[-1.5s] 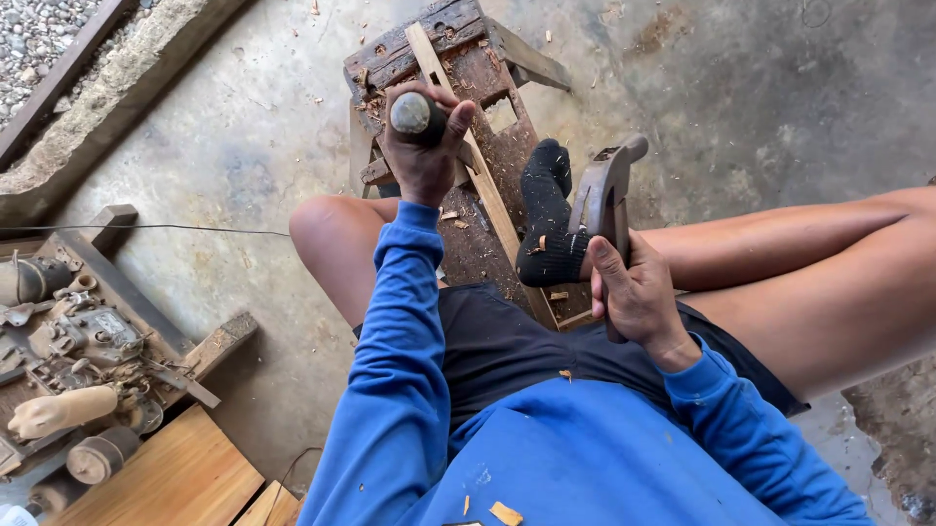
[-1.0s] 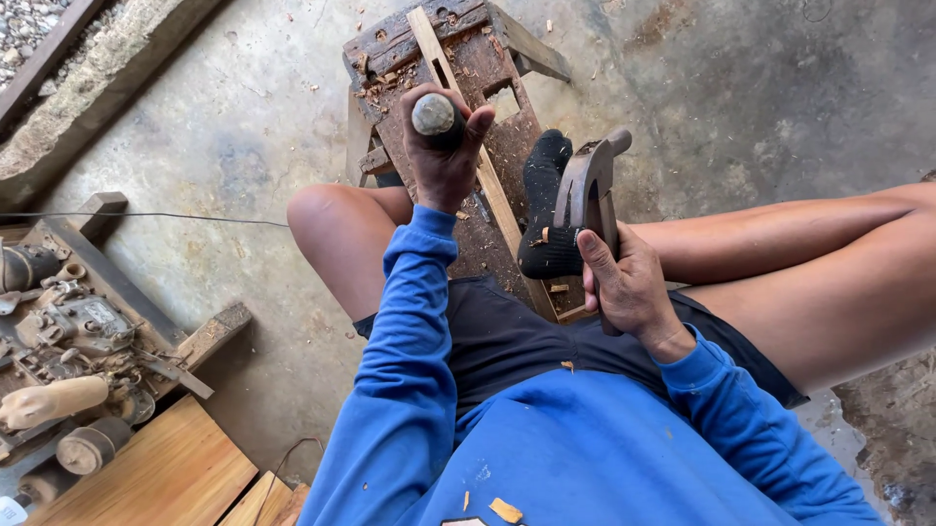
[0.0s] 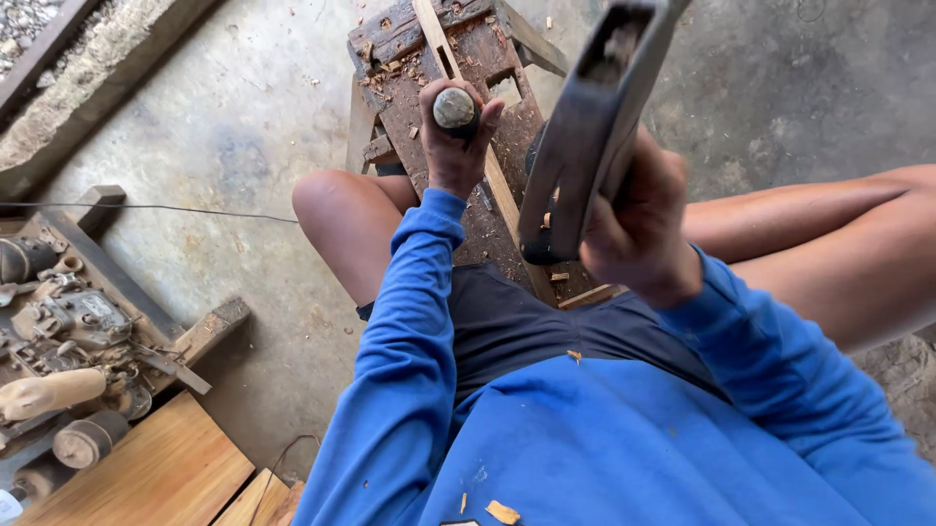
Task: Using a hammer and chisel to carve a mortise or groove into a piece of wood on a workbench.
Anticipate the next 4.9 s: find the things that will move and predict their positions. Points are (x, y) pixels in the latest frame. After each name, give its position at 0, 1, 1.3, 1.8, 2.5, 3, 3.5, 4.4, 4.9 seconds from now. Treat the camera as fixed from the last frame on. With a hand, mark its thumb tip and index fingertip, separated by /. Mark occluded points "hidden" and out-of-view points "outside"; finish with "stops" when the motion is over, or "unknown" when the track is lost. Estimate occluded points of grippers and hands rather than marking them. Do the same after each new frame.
claw hammer: (600, 124) (583, 162) (489, 94) (534, 122) (524, 83) (579, 138) (666, 205) (606, 176) outside
wide chisel with black ribbed handle: (456, 120) (464, 117) (407, 66) (440, 111) (439, 91) (438, 74) (489, 74) (485, 95) (485, 95)
narrow chisel with wooden handle: hidden hidden hidden hidden hidden hidden hidden (398, 83) (450, 61)
left hand: (500, 105)/(460, 85) (497, 117)/(481, 97) (449, 82)/(432, 64) (479, 100)/(471, 96) (492, 108)/(475, 99) (477, 71)/(459, 60) (523, 119)/(539, 110) (375, 39)/(390, 48) (477, 36)/(456, 27)
right hand: (561, 181)/(562, 155) (502, 211)/(521, 167) (498, 158)/(529, 144) (506, 180)/(521, 126) (529, 166)/(540, 144) (571, 190)/(579, 204) (658, 222)/(648, 249) (601, 199)/(599, 228) (515, 22)/(528, 17)

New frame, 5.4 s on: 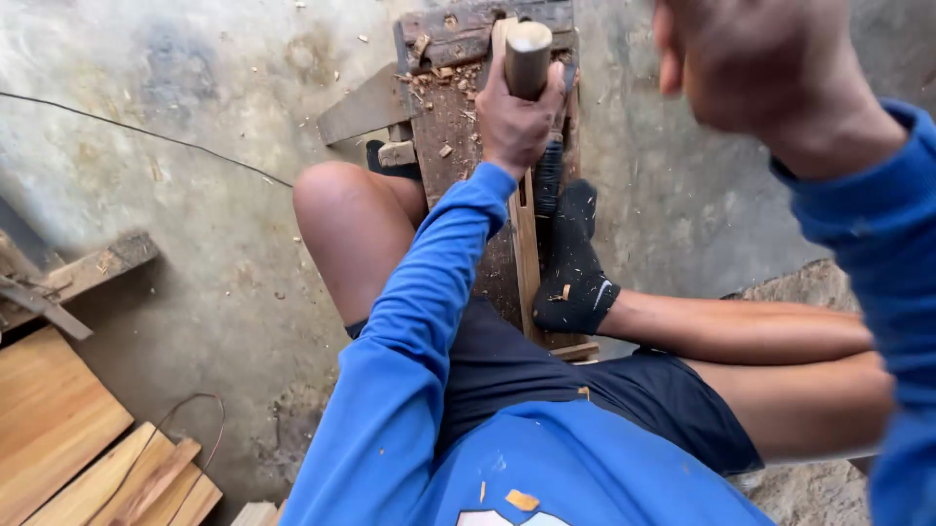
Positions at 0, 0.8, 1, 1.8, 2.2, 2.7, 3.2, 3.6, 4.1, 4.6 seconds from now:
claw hammer: (696, 78) (680, 56) (576, 83) (684, 249) (847, 318) (716, 287) (684, 270) (648, 294) (652, 294) (655, 300)
narrow chisel with wooden handle: (524, 85) (515, 80) (526, 120) (528, 183) (537, 183) (516, 187) (521, 189) (546, 285) (520, 244) (552, 282)
left hand: (557, 86)/(518, 50) (548, 75)/(519, 54) (570, 131)/(551, 113) (574, 172)/(557, 173) (574, 177)/(556, 168) (549, 178)/(540, 169) (559, 164)/(542, 163) (574, 292)/(570, 291) (575, 232)/(570, 237) (577, 296)/(579, 291)
right hand: (622, 53)/(634, 60) (563, 100)/(603, 110) (565, 107)/(604, 124) (676, 289)/(665, 298) (759, 380)/(762, 318) (666, 339)/(691, 298) (663, 330)/(646, 317) (640, 340)/(622, 317) (636, 326)/(619, 314) (644, 335)/(624, 326)

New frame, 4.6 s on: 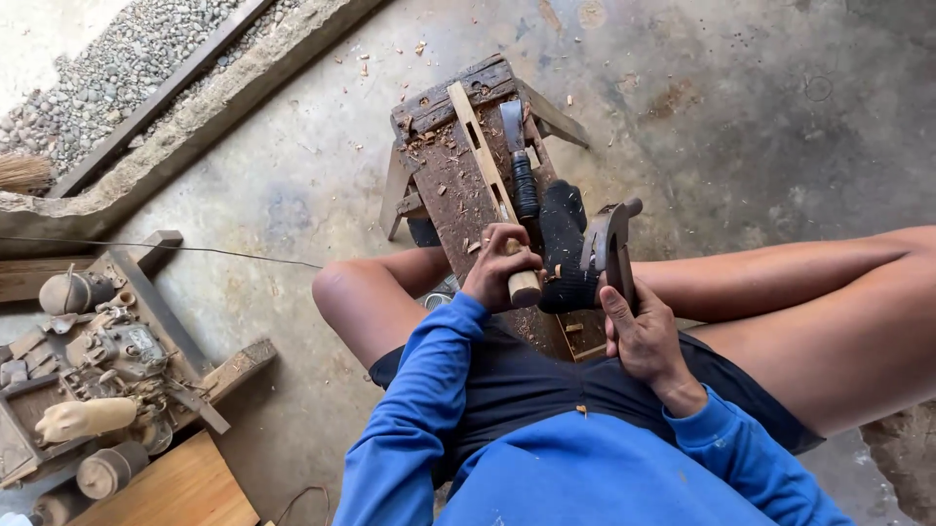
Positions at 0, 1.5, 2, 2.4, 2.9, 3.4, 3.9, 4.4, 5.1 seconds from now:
claw hammer: (613, 260) (553, 305) (552, 330) (581, 392) (584, 307) (596, 312) (585, 286) (529, 191) (641, 246)
narrow chisel with wooden handle: (515, 263) (522, 259) (521, 264) (523, 263) (476, 161) (463, 182) (473, 187) (491, 205) (471, 145)
left hand: (544, 273)/(538, 264) (537, 290)/(543, 275) (528, 295)/(539, 276) (535, 292)/(539, 275) (504, 158)/(495, 148) (489, 175)/(482, 168) (501, 177)/(494, 168) (528, 210)/(515, 190) (474, 118)/(478, 132)
right hand: (607, 292)/(598, 294) (576, 324)/(584, 307) (578, 325)/(587, 315) (572, 344)/(582, 328) (586, 328)/(602, 304) (591, 329)/(608, 310) (571, 301)/(590, 284) (533, 228)/(562, 210) (628, 252)/(624, 276)

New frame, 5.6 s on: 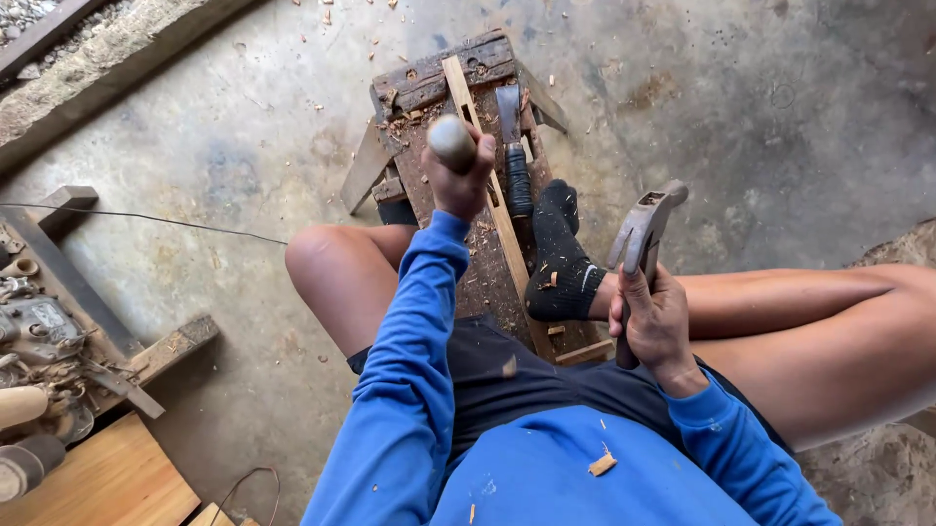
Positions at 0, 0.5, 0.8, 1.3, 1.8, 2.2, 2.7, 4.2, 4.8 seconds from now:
claw hammer: (643, 248) (632, 366) (554, 317) (587, 395) (543, 317) (598, 293) (589, 287) (663, 266) (617, 252)
narrow chisel with wooden handle: (459, 158) (517, 266) (508, 263) (514, 263) (514, 259) (474, 162) (473, 158) (448, 141) (483, 140)
left hand: (489, 138)/(481, 141) (547, 272)/(540, 268) (539, 279)/(538, 270) (537, 273)/(536, 263) (532, 256)/(532, 249) (513, 156)/(503, 151) (505, 146)/(496, 145) (446, 113)/(450, 122) (496, 137)/(475, 117)
right hand: (630, 265)/(623, 287) (580, 356)/(598, 330) (572, 338)/(589, 310) (573, 360)/(585, 337) (570, 329)/(572, 300) (584, 318)/(610, 309) (573, 308)/(600, 307) (637, 294)/(632, 303) (600, 277)/(600, 286)

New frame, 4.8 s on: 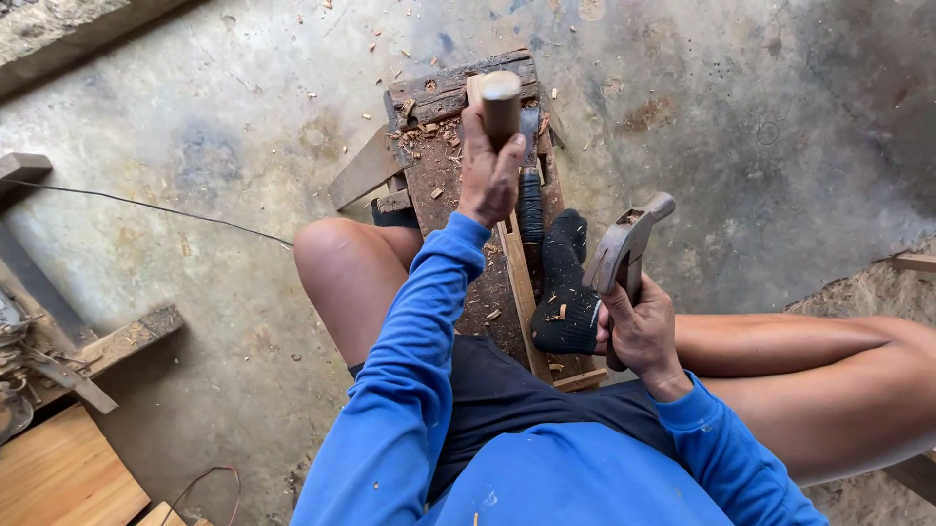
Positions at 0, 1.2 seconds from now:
claw hammer: (626, 260) (645, 80)
left hand: (517, 130)/(495, 106) (527, 106)/(494, 82)
right hand: (608, 284)/(604, 292) outside/(595, 16)

